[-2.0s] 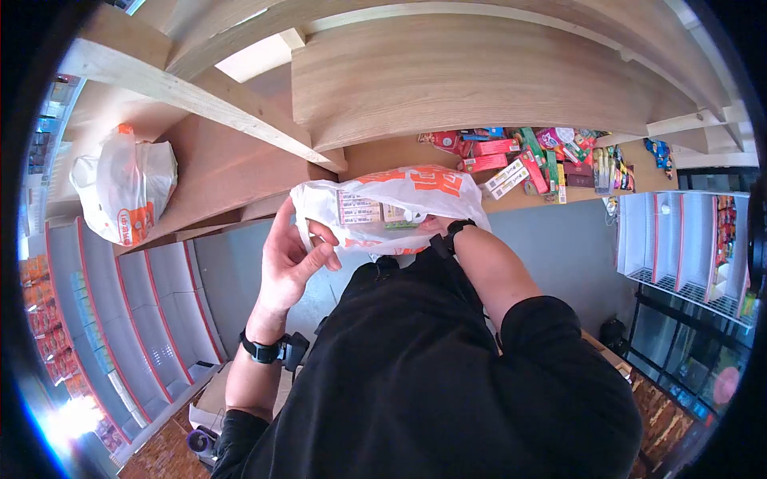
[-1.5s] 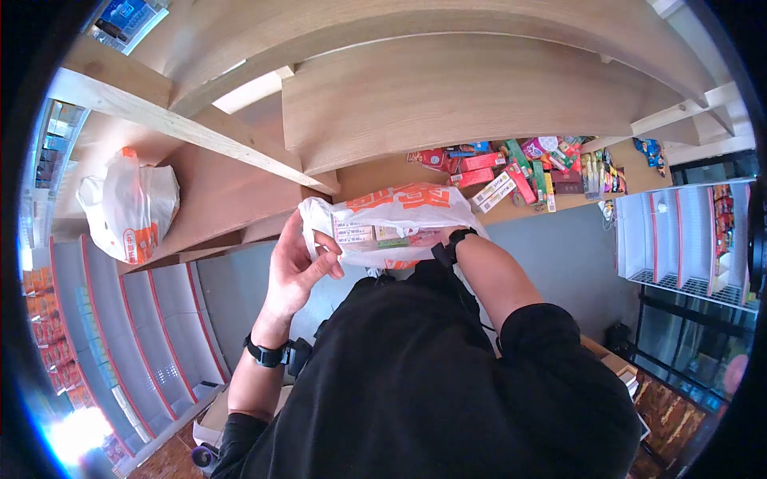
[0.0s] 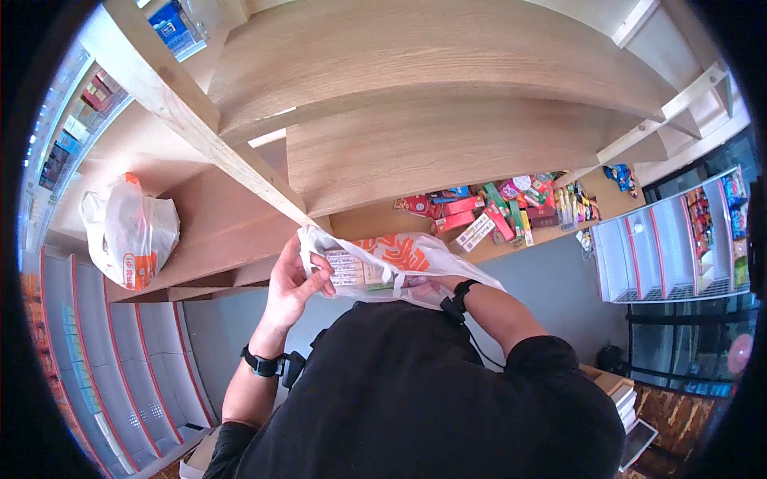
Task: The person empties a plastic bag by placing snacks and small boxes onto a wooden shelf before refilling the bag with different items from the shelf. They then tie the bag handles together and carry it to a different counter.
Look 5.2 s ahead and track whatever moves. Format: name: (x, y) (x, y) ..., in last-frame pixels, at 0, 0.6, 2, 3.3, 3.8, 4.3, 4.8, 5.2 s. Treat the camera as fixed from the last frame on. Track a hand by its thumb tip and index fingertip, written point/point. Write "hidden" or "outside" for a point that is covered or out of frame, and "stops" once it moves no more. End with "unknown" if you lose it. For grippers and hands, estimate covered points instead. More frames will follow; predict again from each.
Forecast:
white plastic bag with orange print: (395, 266) (392, 261) (364, 266) (357, 269) (365, 274) (377, 275) (375, 267) (374, 268)
bundle of pink snack boxes: (422, 289) (411, 275) (385, 223) (368, 220) stops
white and yellow box: (373, 274) (372, 264) (370, 265) (367, 274) (436, 272) (439, 217) (404, 209) (398, 213)
bundle of green snack boxes: (380, 285) hidden hidden (378, 280) (424, 293) (419, 226) (409, 219) (408, 224)
bundle of white snack boxes: (345, 268) (346, 262) (339, 262) (322, 267) (329, 269) hidden hidden hidden
left hand: (327, 272)/(311, 229) (315, 268)/(295, 227) (293, 288)/(292, 269) (306, 300)/(297, 253) (300, 301)/(286, 255) (296, 319)/(278, 278) (318, 328)/(294, 286) (316, 326)/(294, 287)
right hand: (414, 262)/(409, 269) (427, 262)/(421, 267) (401, 219)/(403, 216) (375, 272)/(373, 279) (443, 251)/(431, 253) (447, 209)/(437, 214) (410, 200)/(412, 200) (406, 196)/(413, 188)

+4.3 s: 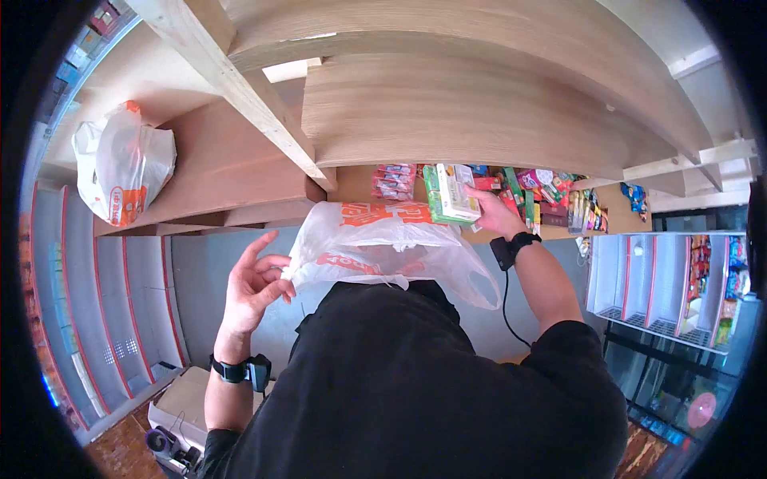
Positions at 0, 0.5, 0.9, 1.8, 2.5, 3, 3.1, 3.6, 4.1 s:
white plastic bag with orange print: (386, 245) (385, 237) (384, 237) (371, 232) (398, 239) (390, 237) (383, 237) (368, 236) (350, 247)
white and yellow box: (457, 193) (418, 175) (412, 178) (398, 184) stops
bundle of green snack boxes: (434, 198) (422, 187) (420, 192) (471, 264) (446, 191) (426, 185) stops
bundle of white snack boxes: hidden hidden hidden hidden hidden (356, 226) (343, 224) (340, 235) (337, 242)
left hand: (288, 283)/(274, 233) (311, 296)/(290, 244) (310, 294)/(290, 245) (313, 277)/(308, 235) (313, 279)/(308, 244) (297, 249)/(295, 219) (298, 246)/(296, 214) (306, 258)/(305, 219) (294, 279)/(295, 237)
right hand: (465, 185)/(452, 188) (426, 166)/(428, 166) (423, 161)/(431, 154) (495, 235)/(474, 223) (451, 183)/(458, 189) (440, 172)/(442, 170) (429, 165)/(432, 165) (354, 236)/(354, 238) (351, 236)/(351, 241)

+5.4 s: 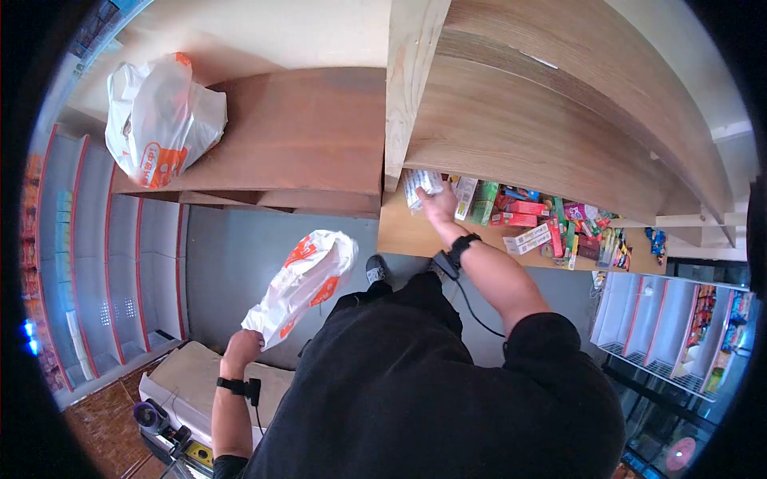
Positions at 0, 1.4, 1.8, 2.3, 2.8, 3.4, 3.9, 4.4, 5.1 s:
white plastic bag with orange print: (306, 285) (465, 435) (515, 461) (560, 420) (582, 402) (578, 421) (547, 430) (556, 439) hidden
left hand: (257, 346)/(260, 345) (456, 437)/(488, 424) (527, 452)/(535, 446) (536, 428)/(544, 424) (574, 404)/(600, 416) (576, 427)/(575, 427) (569, 430)/(589, 441) (556, 430)/(568, 438) (478, 391)/(481, 380)
right hand: (418, 190)/(436, 181) (494, 442)/(492, 433) (527, 478)/(543, 463) (542, 437)/(562, 415) (552, 400)/(561, 391) (562, 426)/(593, 433) (551, 427)/(556, 427) (551, 451)/(542, 443) (427, 427)/(428, 425)

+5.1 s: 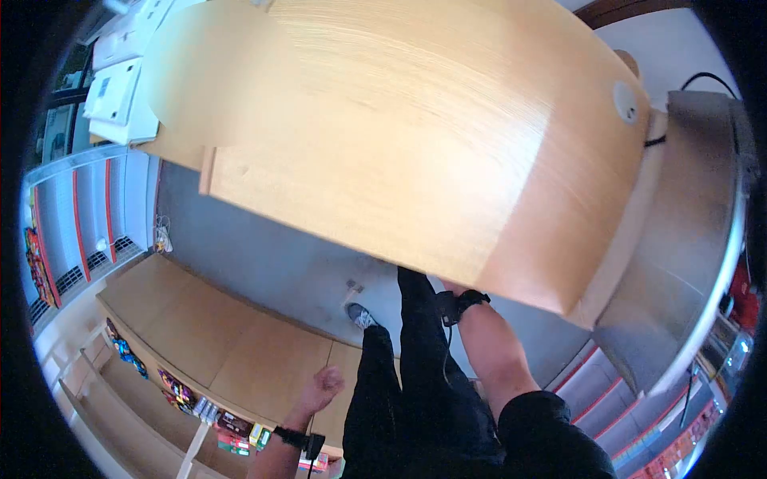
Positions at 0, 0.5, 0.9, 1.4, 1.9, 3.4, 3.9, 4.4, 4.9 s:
left hand: (344, 385)/(335, 369) (319, 395)/(316, 390) (327, 403)/(324, 392) (390, 464)/(387, 456) (496, 458)/(496, 454) outside outside outside outside
right hand: (443, 243)/(438, 236) (448, 259)/(445, 253) (405, 291)/(404, 283) (409, 250)/(415, 251) (369, 399)/(369, 392) (470, 443)/(470, 441) (521, 387)/(523, 385) (543, 350)/(545, 354) (521, 352)/(526, 349)

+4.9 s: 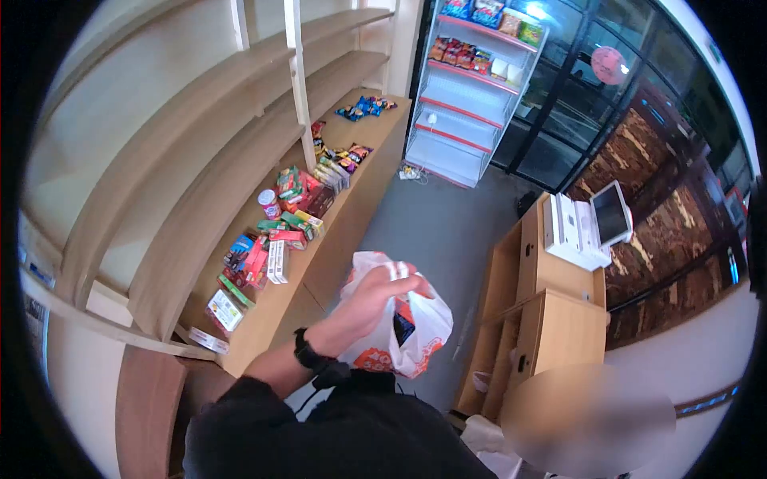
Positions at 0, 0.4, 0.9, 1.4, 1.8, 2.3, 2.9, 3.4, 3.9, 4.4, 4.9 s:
white shopping bag with orange print: (398, 321) (446, 192) (434, 119) (395, 91) (386, 87) (383, 85) stops
bundle of orange snack boxes: hidden hidden hidden (405, 74) (388, 72) (386, 71) (374, 107) (397, 74) (416, 100) (374, 109) (379, 73)
left hand: (414, 284)/(420, 277) (460, 162)/(463, 164) (448, 92)/(445, 93) (401, 60)/(396, 60) (378, 67)/(374, 70) (379, 83)/(380, 85) (386, 84)/(386, 88) (382, 83)/(382, 86) stops
right hand: (452, 449)/(452, 452) (488, 350)/(487, 351) (448, 112)/(444, 101) (404, 69)/(402, 72) (394, 61)/(397, 67) (392, 58)/(391, 56) (391, 104)/(379, 98) (411, 64)/(400, 64) (418, 98)/(419, 99) (379, 114)/(376, 109) (390, 79)/(385, 78)

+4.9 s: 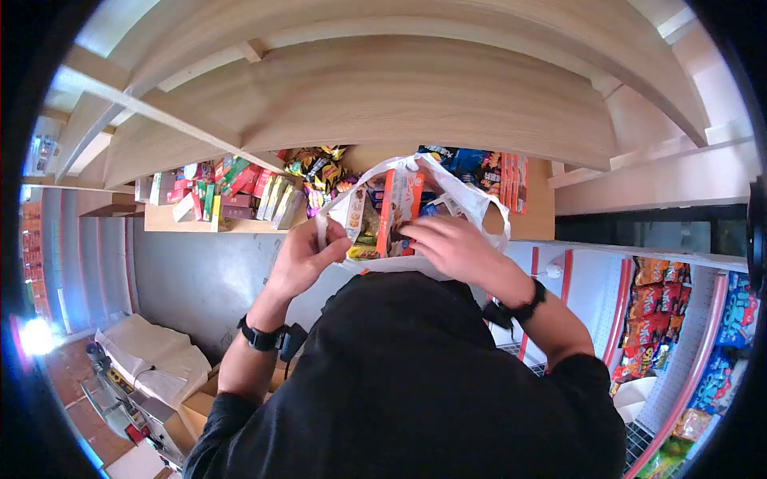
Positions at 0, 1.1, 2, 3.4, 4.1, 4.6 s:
white shopping bag with orange print: (413, 216) (420, 222) (430, 219) (408, 228) (407, 229) (400, 237)
orange and white biscuit boxes: (399, 210) (564, 220) (537, 180) stops
blue and white-brown snack boxes: hidden (456, 225) (463, 219) (534, 204) (480, 168) (480, 168)
left hand: (347, 242)/(343, 241) (329, 232)/(326, 235) (348, 236)/(344, 236) (326, 249)/(321, 250) (339, 248)/(329, 216) (348, 255)/(335, 215)
right hand: (418, 248)/(412, 235) (558, 236)/(576, 227) (533, 185)/(537, 178) (550, 199)/(540, 197) (493, 181)/(507, 171) (407, 216)/(405, 188)

